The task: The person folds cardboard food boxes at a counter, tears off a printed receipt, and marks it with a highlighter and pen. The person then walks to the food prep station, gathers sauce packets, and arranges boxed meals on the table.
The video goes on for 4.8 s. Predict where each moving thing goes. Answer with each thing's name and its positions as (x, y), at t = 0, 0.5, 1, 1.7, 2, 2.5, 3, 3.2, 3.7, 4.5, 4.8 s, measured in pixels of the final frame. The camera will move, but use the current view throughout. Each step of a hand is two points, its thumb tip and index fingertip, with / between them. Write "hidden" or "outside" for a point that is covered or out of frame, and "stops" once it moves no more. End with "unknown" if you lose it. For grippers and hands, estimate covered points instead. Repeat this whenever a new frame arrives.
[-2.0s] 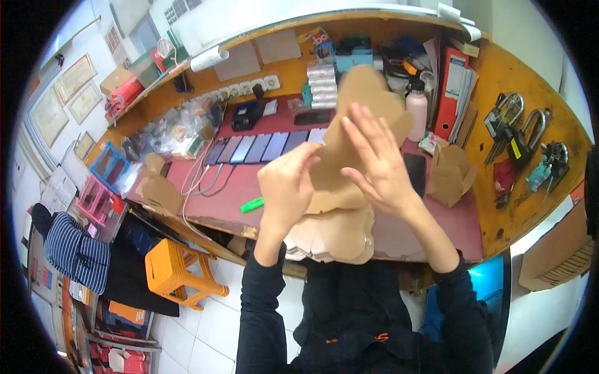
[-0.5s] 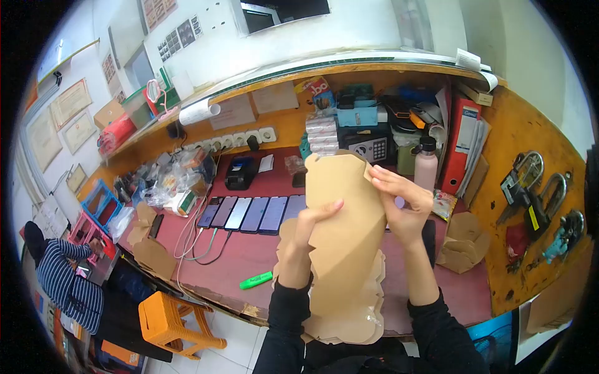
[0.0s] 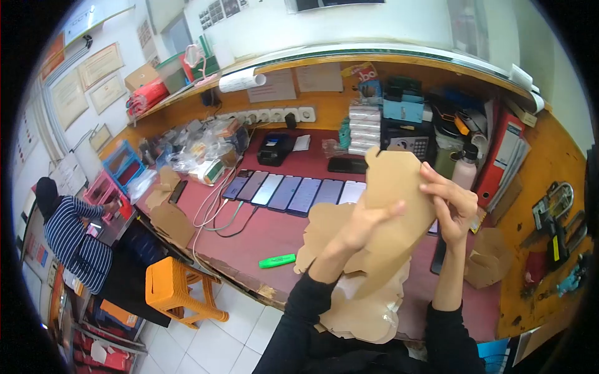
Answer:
brown cardboard food box: (393, 210) (404, 196) (395, 155) (386, 195) (383, 193) (375, 187) (374, 191) (372, 183) (415, 211) (397, 183) (395, 186)
left hand: (397, 195)/(400, 176) (411, 206)/(410, 170) (393, 200)/(392, 185) (361, 169)/(379, 167) (389, 187)/(388, 171) (373, 190)/(374, 171) (370, 196)/(375, 168) (380, 200)/(385, 182) (407, 229)/(413, 205) (397, 186)/(404, 180) (392, 184)/(397, 179)
right hand: (436, 195)/(426, 189) (433, 172)/(429, 185) (394, 206)/(394, 164) (423, 209)/(417, 211) (411, 201)/(423, 202) (435, 200)/(418, 152) (425, 192)/(418, 144) (403, 214)/(413, 153) (449, 188)/(444, 186) (428, 200)/(441, 209) (427, 195)/(436, 206)

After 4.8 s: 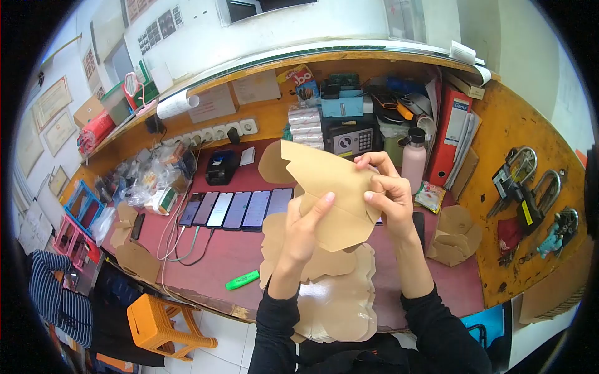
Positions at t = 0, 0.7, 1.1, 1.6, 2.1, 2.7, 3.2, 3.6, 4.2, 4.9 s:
brown cardboard food box: (332, 190) (345, 205) (340, 218) (346, 220) (336, 206) (342, 208) (333, 183) (418, 206) (441, 316) (493, 211)
left hand: (327, 189)/(335, 181) (345, 223)/(339, 182) (334, 208)/(331, 186) (343, 231)/(342, 188) (336, 221)/(326, 179) (339, 220)/(334, 177) (312, 197)/(304, 172) (378, 245)/(397, 236) (449, 262)/(452, 265) (442, 251)/(446, 233)
right hand: (368, 193)/(381, 201) (359, 200)/(346, 162) (363, 187)/(362, 179) (380, 207)/(366, 205) (373, 172)/(343, 162) (353, 185)/(350, 184) (370, 196)/(364, 161) (480, 219)/(475, 168) (509, 293)/(472, 239) (506, 226)/(505, 207)

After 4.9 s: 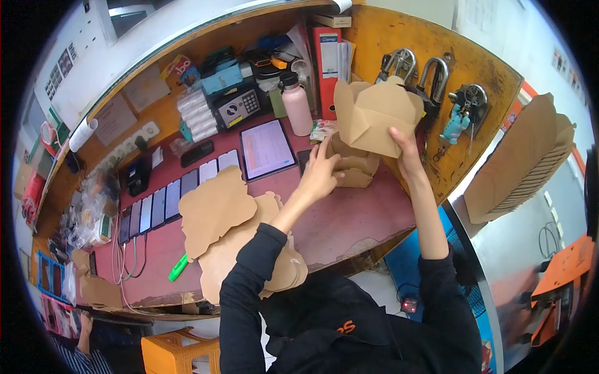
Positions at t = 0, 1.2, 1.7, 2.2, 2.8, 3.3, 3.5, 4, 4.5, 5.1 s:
brown cardboard food box: (376, 117) (354, 171) stops
brown cardboard food box: (215, 208) (215, 208) (195, 206) (154, 180) (185, 182) (185, 155) (176, 150) (184, 158) (193, 147) (191, 99)
left hand: (341, 174)/(340, 156) (341, 176)/(321, 142) (198, 222)/(197, 216) (141, 199)/(133, 185) (162, 158)/(154, 138) (139, 147)/(143, 143) (152, 144)/(173, 135) (164, 139)/(174, 130) (181, 140)/(174, 123) (190, 145)/(189, 132)
right hand: (393, 124)/(393, 111) (379, 157)/(374, 149) (285, 192)/(272, 168) (140, 139)/(119, 109) (177, 146)/(175, 138) (200, 117)/(199, 109) (200, 115)/(190, 104) (207, 131)/(192, 133) (199, 119)/(197, 124) (187, 125)/(180, 96)

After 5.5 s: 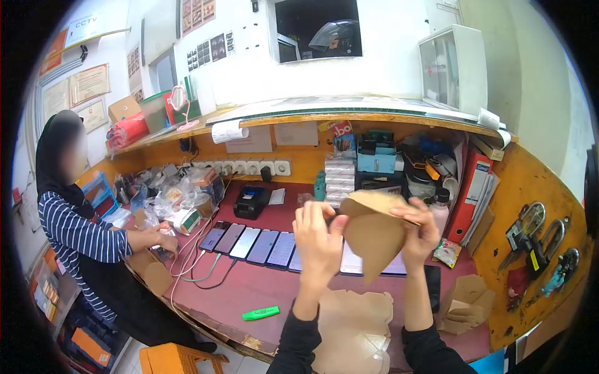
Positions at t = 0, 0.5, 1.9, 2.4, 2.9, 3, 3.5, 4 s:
brown cardboard food box: (376, 229) (365, 226) (390, 230) (372, 225) (362, 218) (360, 215) (363, 231) (366, 247)
left hand: (349, 212)/(330, 211) (362, 213)/(367, 208) (389, 289)/(409, 257) (349, 225)/(372, 214) (357, 216)/(364, 207) (358, 219)/(364, 208) (373, 239)/(364, 202) (356, 248)/(366, 217)
right hand: (407, 214)/(405, 218) (391, 222)/(395, 225) (419, 220)/(418, 185) (406, 234)/(400, 237) (385, 228)/(397, 235) (387, 226)/(397, 234) (378, 232)/(375, 201) (381, 223)/(381, 223)

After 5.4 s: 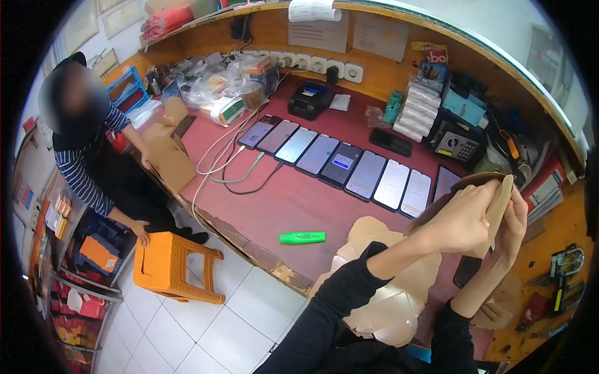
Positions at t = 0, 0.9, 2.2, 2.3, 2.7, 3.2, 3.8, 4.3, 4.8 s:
brown cardboard food box: (482, 210) (504, 303) (543, 292) (542, 285) (508, 317) (536, 304) (505, 299) (506, 297) (500, 305)
left hand: (482, 220)/(498, 180) (478, 337)/(512, 245) (529, 303)/(539, 282) (523, 301)/(536, 279) (511, 285)/(518, 277) (544, 267)/(541, 268) (481, 309)/(496, 308) (492, 304)/(493, 294) (485, 308)/(493, 297)
right hand: (513, 200)/(500, 171) (490, 330)/(531, 293) (529, 326)/(551, 306) (520, 331)/(539, 315) (518, 368)/(558, 300) (539, 330)/(554, 301) (506, 318)/(527, 290) (514, 314)/(520, 300) (524, 310)/(522, 301)

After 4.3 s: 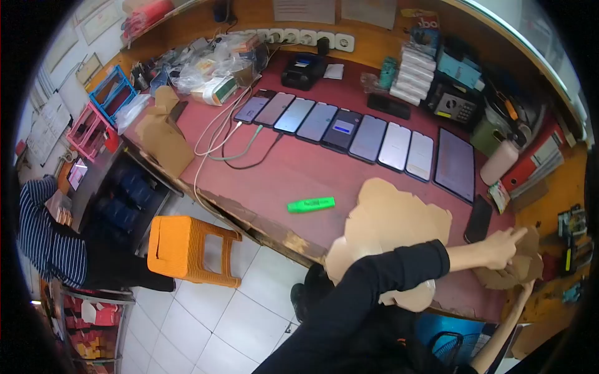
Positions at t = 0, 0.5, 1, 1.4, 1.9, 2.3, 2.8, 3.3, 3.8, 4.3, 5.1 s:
brown cardboard food box: (517, 257) (512, 264) (508, 244) (508, 244) (508, 244) (508, 244) (508, 244) (508, 244) (508, 244) (508, 244) hidden
left hand: (506, 262)/(505, 252) (499, 267)/(505, 256) (344, 153)/(343, 134) (223, 164)/(222, 159) (225, 164)/(225, 160) stops
right hand: (526, 275)/(529, 261) (537, 269)/(533, 260) (539, 241)/(543, 235) (313, 115)/(309, 103) (283, 99)/(287, 89) (299, 65)/(300, 56) (308, 63)/(312, 51) (304, 64)/(308, 60) (306, 56)/(310, 54) (305, 48)/(310, 46) (307, 39)/(312, 37)

